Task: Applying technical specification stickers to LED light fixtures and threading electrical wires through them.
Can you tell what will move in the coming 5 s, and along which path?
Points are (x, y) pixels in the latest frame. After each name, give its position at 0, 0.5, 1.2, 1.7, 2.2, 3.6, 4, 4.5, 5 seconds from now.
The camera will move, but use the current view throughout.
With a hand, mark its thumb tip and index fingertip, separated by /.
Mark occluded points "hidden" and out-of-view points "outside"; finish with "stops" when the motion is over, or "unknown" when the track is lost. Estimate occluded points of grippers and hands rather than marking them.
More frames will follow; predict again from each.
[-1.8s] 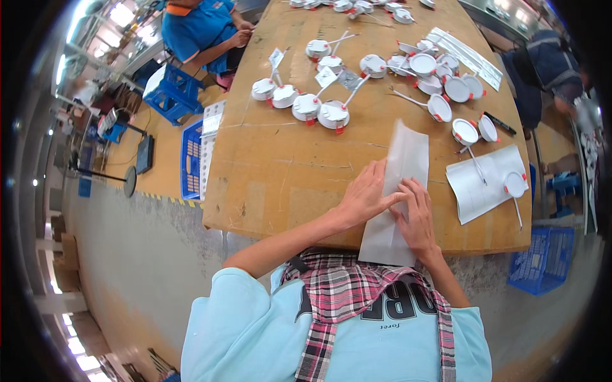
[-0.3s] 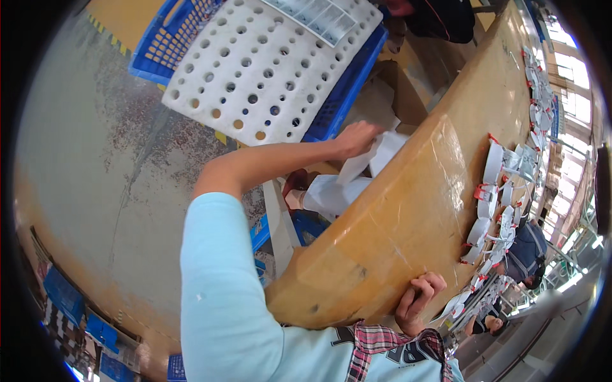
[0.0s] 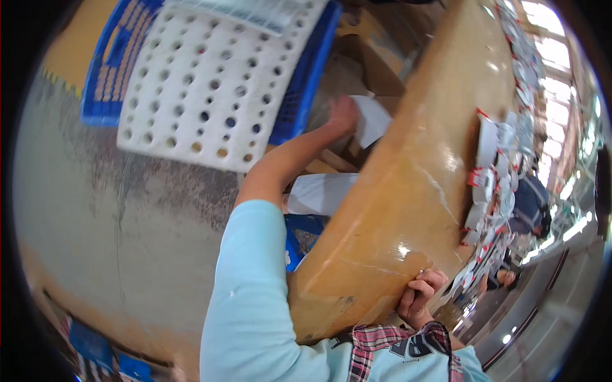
sheet of silver specification stickers: (463, 276) (463, 276) (463, 276) (463, 276) (466, 277) (436, 283) stops
white round LED fixture with red clips: (488, 185) (488, 185) (487, 190) (483, 171) stops
white round LED fixture with red clips: (478, 231) (478, 231) (493, 195) (487, 184) stops
left hand: (350, 114)/(352, 103) (321, 85)/(322, 71) (482, 240)/(503, 233) (448, 291)/(461, 292) (453, 277)/(457, 281) (385, 288)/(416, 285) (387, 286)/(409, 279) (412, 269)/(409, 260) (427, 260)/(427, 247)
right hand: (408, 284)/(411, 283) (390, 272)/(399, 270) (461, 228)/(473, 222) (460, 287)/(472, 292) (465, 274)/(470, 273) (429, 290)/(433, 287) (429, 294)/(435, 289) (442, 281)/(442, 278) (440, 283)/(447, 277)

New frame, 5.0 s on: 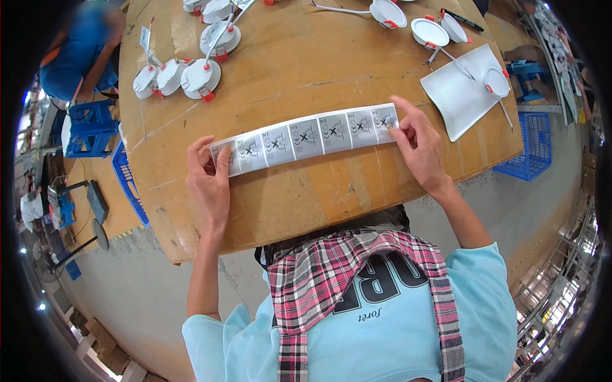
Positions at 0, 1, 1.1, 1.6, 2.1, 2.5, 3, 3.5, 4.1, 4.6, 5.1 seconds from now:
sheet of silver specification stickers: (306, 139) (307, 142) (306, 143) (306, 143) (308, 140) (308, 140) (310, 137) (313, 134) (308, 134) (317, 137) (317, 132)
left hand: (224, 148)/(215, 141) (223, 151)/(215, 138) (223, 152)/(216, 138) (233, 151)/(212, 138) (230, 148)/(216, 139) (230, 150)/(222, 144) (235, 154)/(235, 135) (250, 155)/(296, 158) (239, 166)/(281, 159) (242, 180)/(277, 170) (240, 172)/(273, 163)
right hand: (395, 130)/(393, 115) (394, 137)/(389, 120) (394, 136)/(388, 118) (398, 135)/(384, 116) (397, 133)/(385, 115) (399, 132)/(384, 114) (401, 130)/(387, 111) (398, 127)/(385, 110) (396, 128)/(384, 110) (319, 174)/(301, 156) (314, 174)/(292, 161)

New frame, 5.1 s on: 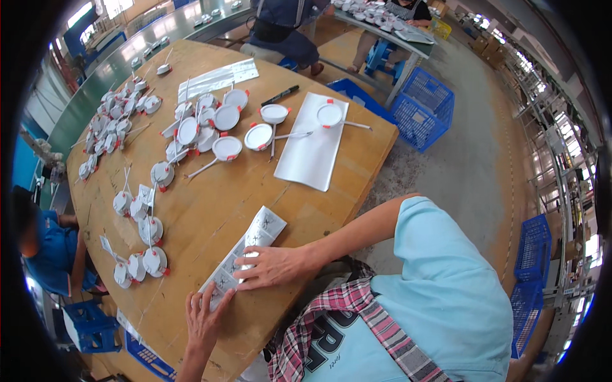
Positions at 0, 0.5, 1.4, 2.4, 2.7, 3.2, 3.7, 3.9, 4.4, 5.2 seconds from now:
sheet of silver specification stickers: (242, 258) (246, 258) (237, 265) (234, 248) (242, 235) (236, 252) (240, 253) (252, 258) (258, 263) (251, 261)
left hand: (217, 311)/(231, 293) (213, 314)/(231, 292) (225, 327)/(227, 302) (239, 272)/(232, 267) (217, 255)/(209, 250) (198, 252)/(192, 244) (194, 269)/(191, 264) (207, 276)/(205, 274) (223, 273)/(219, 265) (245, 288)/(245, 259)
right hand: (260, 284)/(241, 285) (315, 223)/(295, 224) (269, 269)/(251, 268) (264, 218)/(257, 202) (230, 203)/(230, 204) (225, 234)/(221, 229) (240, 239)/(242, 229) (244, 249)/(245, 237) (261, 242)/(263, 235) (267, 244)/(249, 245)

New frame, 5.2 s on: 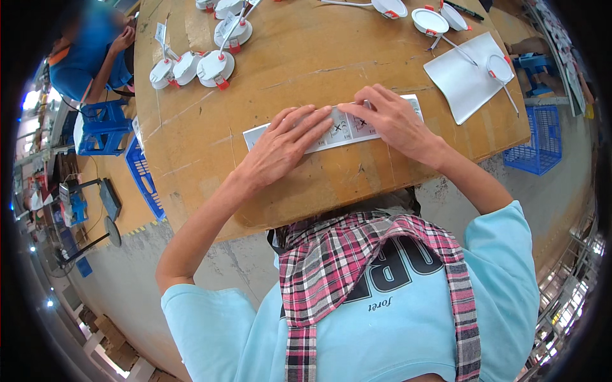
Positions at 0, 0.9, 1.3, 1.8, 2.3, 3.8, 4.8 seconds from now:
sheet of silver specification stickers: (335, 127) (336, 137) (335, 128) (324, 120) (319, 120) (315, 122) (325, 127)
single silver specification sticker: hidden hidden hidden hidden hidden (297, 32) (307, 65)
white round LED fixture with red clips: (215, 69) (215, 69) (203, 63) (194, 51) stops
left hand: (303, 150)/(331, 121) (285, 122)/(288, 92) (268, 58)/(276, 36) outside outside (263, 66)/(272, 65) (269, 68)/(277, 73)
right hand: (366, 122)/(348, 109) (378, 155)/(374, 143) (343, 134)/(334, 116) (323, 123)/(315, 99) (318, 124)/(315, 101) (330, 38)/(318, 30) (302, 64)/(297, 56)

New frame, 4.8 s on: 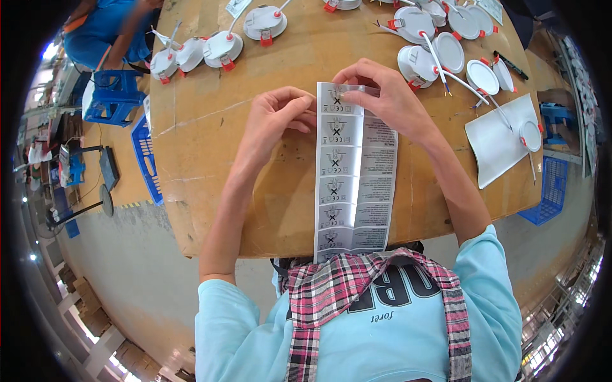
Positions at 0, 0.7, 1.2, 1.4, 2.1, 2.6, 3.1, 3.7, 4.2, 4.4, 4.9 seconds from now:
sheet of silver specification stickers: (356, 172) (353, 172) (352, 177) (351, 179) (343, 172) (346, 175) (346, 171) (347, 166) (379, 184) stops
single silver specification sticker: (350, 99) (335, 98) (343, 104) (345, 106) (347, 96) (343, 101) (350, 93) (286, 53) (384, 147) (403, 131) (401, 101)
left hand: (309, 94)/(315, 98) (318, 89)/(321, 97) (330, 100)/(326, 107) (329, 104)/(328, 111) (306, 96)/(302, 91) (335, 109)/(323, 93) (328, 103)/(327, 97) (215, 91)/(229, 75) (331, 135)/(334, 123) (352, 130)/(352, 117) (340, 108)/(331, 75)
right hand: (345, 96)/(340, 85) (337, 102)/(338, 95) (346, 105)/(345, 105) (348, 108)/(342, 104) (350, 103)/(346, 107) (351, 95)/(346, 97) (344, 114)/(334, 58) (363, 132)/(339, 72) (456, 133)/(433, 35) (502, 161)/(424, 60) (416, 99)/(419, 93)

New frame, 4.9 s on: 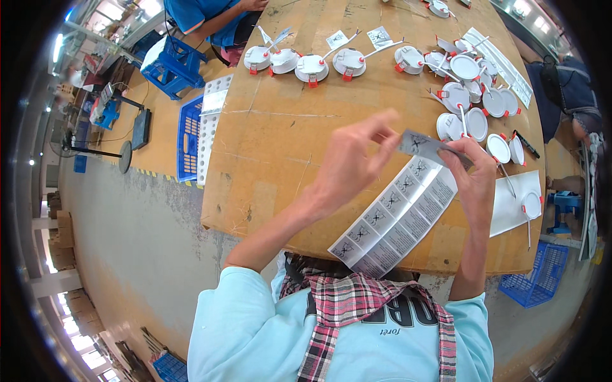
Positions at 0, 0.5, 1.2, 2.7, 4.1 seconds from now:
sheet of silver specification stickers: (400, 216) (400, 216) (418, 201) (425, 198) (425, 198)
single silver specification sticker: (433, 150) (430, 139) (445, 128) (456, 152) (453, 149)
white round LED fixture with red clips: (283, 61) (313, 44) (327, 42) (309, 51) (312, 57)
white round LED fixture with red clips: (311, 69) (320, 71) (333, 68) stops
left hand: (393, 140)/(394, 117) (314, 59)/(302, 49) (399, 219)/(416, 196) (291, 23)/(289, 28) (291, 32)/(290, 35)
right hand: (444, 151)/(447, 148) (438, 143)/(439, 141) (456, 134)/(454, 122) (457, 155)/(452, 154) (456, 156)/(452, 153)

